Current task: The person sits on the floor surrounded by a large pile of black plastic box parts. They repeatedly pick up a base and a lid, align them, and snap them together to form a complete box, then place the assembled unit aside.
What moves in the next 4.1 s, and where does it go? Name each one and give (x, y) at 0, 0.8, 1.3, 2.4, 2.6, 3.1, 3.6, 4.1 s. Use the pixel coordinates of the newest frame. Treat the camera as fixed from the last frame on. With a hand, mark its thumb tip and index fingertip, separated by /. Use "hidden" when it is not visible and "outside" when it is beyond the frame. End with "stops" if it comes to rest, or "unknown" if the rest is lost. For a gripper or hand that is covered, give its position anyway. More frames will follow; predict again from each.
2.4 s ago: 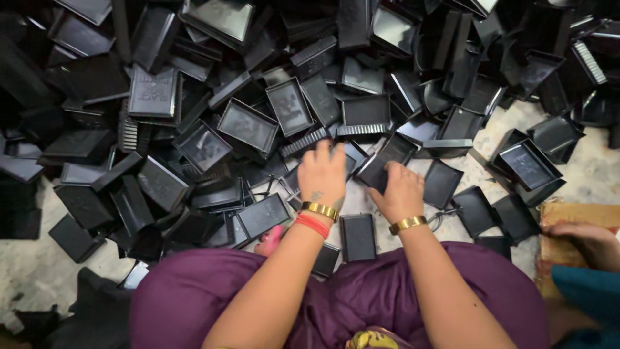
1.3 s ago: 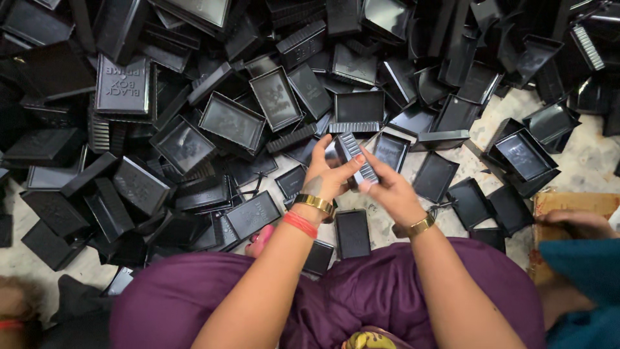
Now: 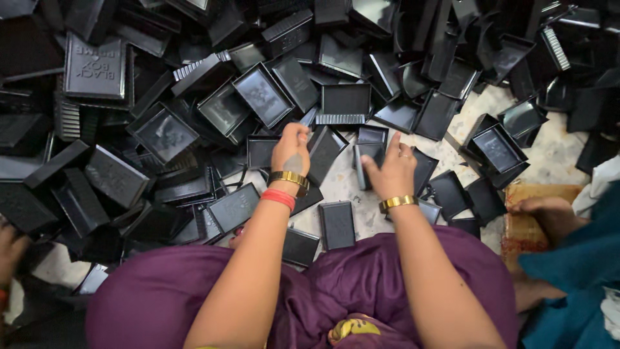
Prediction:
black ribbed plastic box base: (325, 152) (343, 154) (345, 155) (325, 229) stops
black plastic box lid: (362, 167) (357, 145) (358, 143) (326, 225) stops
black ribbed plastic box base: hidden hidden hidden (301, 127) (307, 149) (298, 139) (331, 149) (342, 146)
black plastic box lid: (423, 170) (423, 170) (423, 170) (406, 151) (407, 148) (395, 151) (403, 138) (351, 141)
left hand: (304, 126)/(303, 122) (344, 156)/(323, 117) (346, 161)/(331, 112) (299, 140)/(292, 133) (303, 137)/(292, 130) (311, 161)/(290, 121) (333, 142)/(319, 119) (334, 139)/(333, 107)
right hand: (363, 163)/(398, 134) (365, 154)/(357, 145) (368, 152)/(359, 138) (398, 152)/(408, 153) (392, 159)/(400, 155) (397, 139)/(398, 133) (388, 151)/(404, 136) (363, 158)/(360, 136)

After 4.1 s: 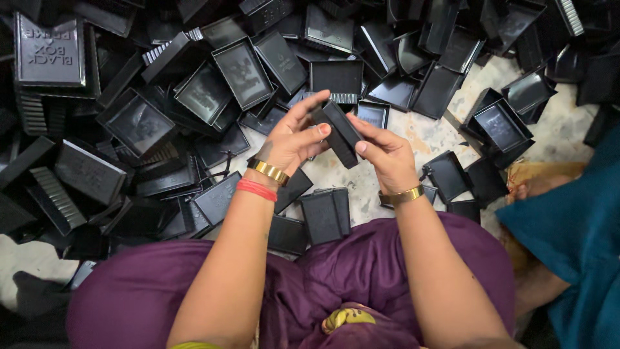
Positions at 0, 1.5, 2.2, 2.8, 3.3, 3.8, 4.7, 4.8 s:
black ribbed plastic box base: (335, 136) (324, 222) stops
black plastic box lid: (345, 128) (324, 220) stops
black ribbed plastic box base: hidden hidden (329, 112) (332, 132) (343, 131) (352, 133) (343, 126) (344, 125)
black plastic box lid: (372, 115) (372, 143) (384, 103) (385, 140) (381, 120) (361, 125) (361, 118) (364, 117)
left hand: (326, 127)/(325, 92) (331, 148)/(320, 141) (337, 117)/(331, 118) (338, 127)/(317, 99) (338, 124)/(325, 101) (340, 130)/(337, 94) (335, 124)/(319, 85) (337, 126)/(324, 86)
right hand: (357, 146)/(354, 123) (370, 156)/(366, 158) (378, 116)/(381, 106) (398, 137)/(397, 132) (404, 137)/(399, 122) (381, 147)/(377, 126) (389, 139)/(379, 117) (392, 136)/(383, 116)

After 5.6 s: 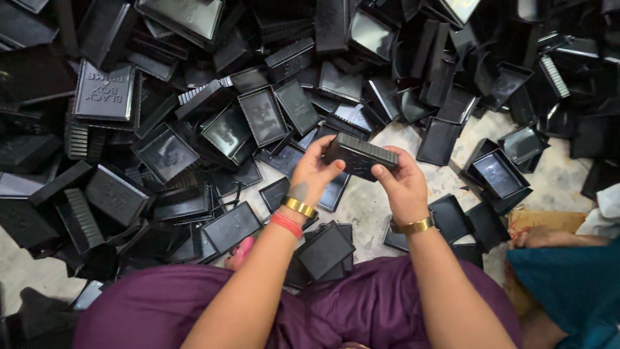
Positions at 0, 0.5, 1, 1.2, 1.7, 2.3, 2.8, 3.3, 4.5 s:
black ribbed plastic box base: (360, 160) (351, 165) (374, 150) (370, 154) (353, 161) (336, 183) (338, 276) stops
black plastic box lid: (362, 165) (353, 161) (351, 170) (354, 172) (349, 164) (338, 181) (340, 274) stops
black ribbed plastic box base: (333, 192) (333, 192) (333, 192) (333, 192) (333, 192) (333, 192) (333, 192) (334, 180) (329, 159)
black plastic box lid: (438, 142) (438, 142) (438, 142) (438, 142) (438, 142) (438, 142) (426, 151) (378, 181) (386, 141)
left hand: (344, 163)/(336, 137) (351, 172)/(336, 126) (350, 168)/(333, 126) (354, 171)/(334, 128) (347, 159)/(332, 133) (343, 149)/(321, 162) (328, 175)/(323, 166) (337, 168)/(322, 164) (352, 159)/(317, 121)
right hand: (375, 168)/(381, 148) (373, 165)/(353, 166) (393, 161)/(378, 147) (379, 167)/(371, 152) (362, 185)/(364, 153) (356, 195)/(350, 174) (393, 169)/(399, 164) (388, 190)/(395, 170) (405, 154)/(399, 140)

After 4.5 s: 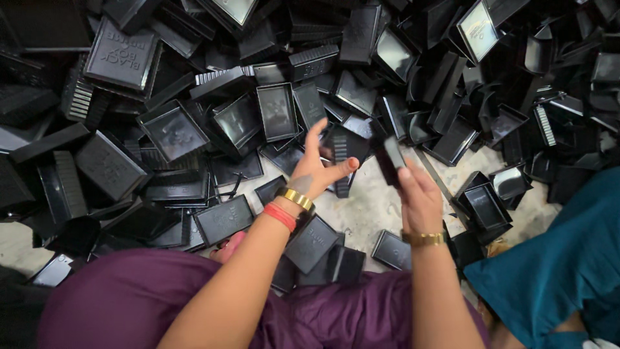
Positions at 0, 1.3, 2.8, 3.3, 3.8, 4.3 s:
black ribbed plastic box base: (339, 163) (300, 287) stops
black plastic box lid: (389, 155) (300, 285) stops
black ribbed plastic box base: hidden (331, 172) (323, 165) (351, 163) (335, 189) (362, 219)
black plastic box lid: hidden hidden (362, 159) (362, 168) (347, 179) (363, 217)
left hand: (354, 168)/(323, 125) (364, 216)/(367, 211) (326, 179)/(328, 161) (357, 184)/(335, 131) (347, 182)/(332, 172) (301, 153)/(290, 125)
right hand: (403, 171)/(398, 157) (383, 263)/(391, 236) (377, 177)/(389, 179) (377, 181)/(374, 164) (361, 192)/(351, 177) (410, 212)/(411, 209)

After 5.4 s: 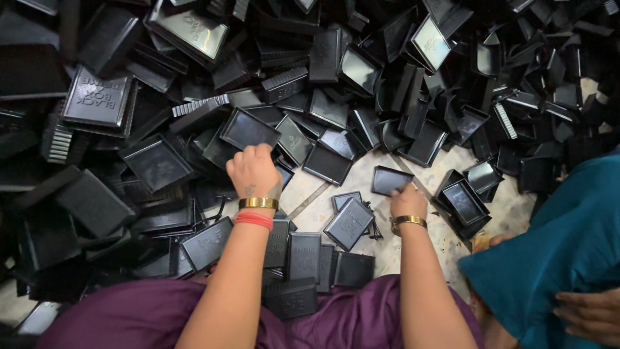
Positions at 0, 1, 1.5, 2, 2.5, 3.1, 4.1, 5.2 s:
black ribbed plastic box base: (327, 164) (330, 172) (340, 176) (341, 175) (346, 175) (346, 178) (346, 178) (345, 270)
black plastic box lid: (391, 181) (391, 184) (365, 176) (352, 175) (364, 170) (352, 175) (352, 175) (346, 268)
black plastic box tray: (249, 132) (238, 148) (238, 148) (238, 148) (238, 148) (238, 148) (238, 148) hidden
left hand: (266, 158)/(268, 149) (321, 198)/(333, 184) (340, 182)/(317, 138) (346, 187)/(335, 148) (343, 188)/(334, 142) (345, 191)/(338, 145) (349, 194)/(340, 146) (281, 168)/(265, 147)
right hand: (387, 194)/(402, 190) (383, 199)/(401, 170) (380, 186)/(371, 171) (355, 196)/(354, 168) (385, 185)/(377, 170) (368, 187)/(362, 171) (366, 192)/(361, 173) (385, 189)/(410, 175)

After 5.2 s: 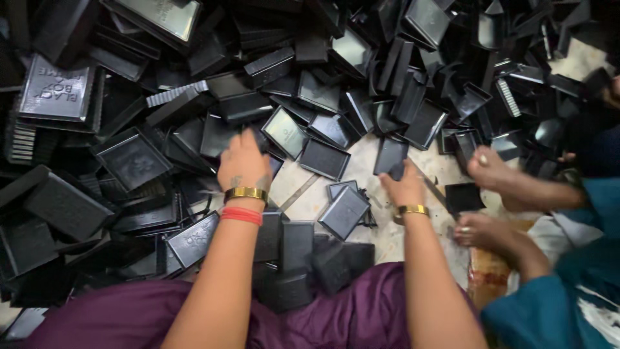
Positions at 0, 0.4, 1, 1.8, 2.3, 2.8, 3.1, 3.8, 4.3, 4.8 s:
black ribbed plastic box base: hidden (302, 130) (299, 143) (335, 178) (341, 167) (298, 250) stops
black plastic box lid: (391, 157) (385, 156) (390, 182) (360, 173) (347, 164) (298, 248) stops
black ribbed plastic box base: hidden hidden hidden (295, 138) (295, 138) (295, 138) (298, 148) (313, 145) (319, 161) (319, 142)
black plastic box lid: (324, 159) (324, 159) (324, 159) (324, 159) (324, 159) (324, 159) (338, 163) (371, 149) (380, 167) (362, 136)
left hand: (271, 157)/(253, 135) (290, 139)/(289, 137) (291, 165)/(295, 142) (335, 179)/(339, 138) (328, 163)/(320, 146) (342, 217)/(344, 208) (293, 175)/(295, 170) (304, 147)/(304, 145) (305, 173)/(319, 153) (333, 167)/(308, 128)
right hand: (381, 174)/(406, 158) (385, 177)/(398, 158) (408, 158)/(409, 165) (369, 188)/(365, 160) (357, 179)/(360, 148) (412, 147)/(393, 146) (354, 173)/(351, 158) (385, 154)/(390, 142) (374, 172)/(401, 156) (381, 154)/(376, 142)

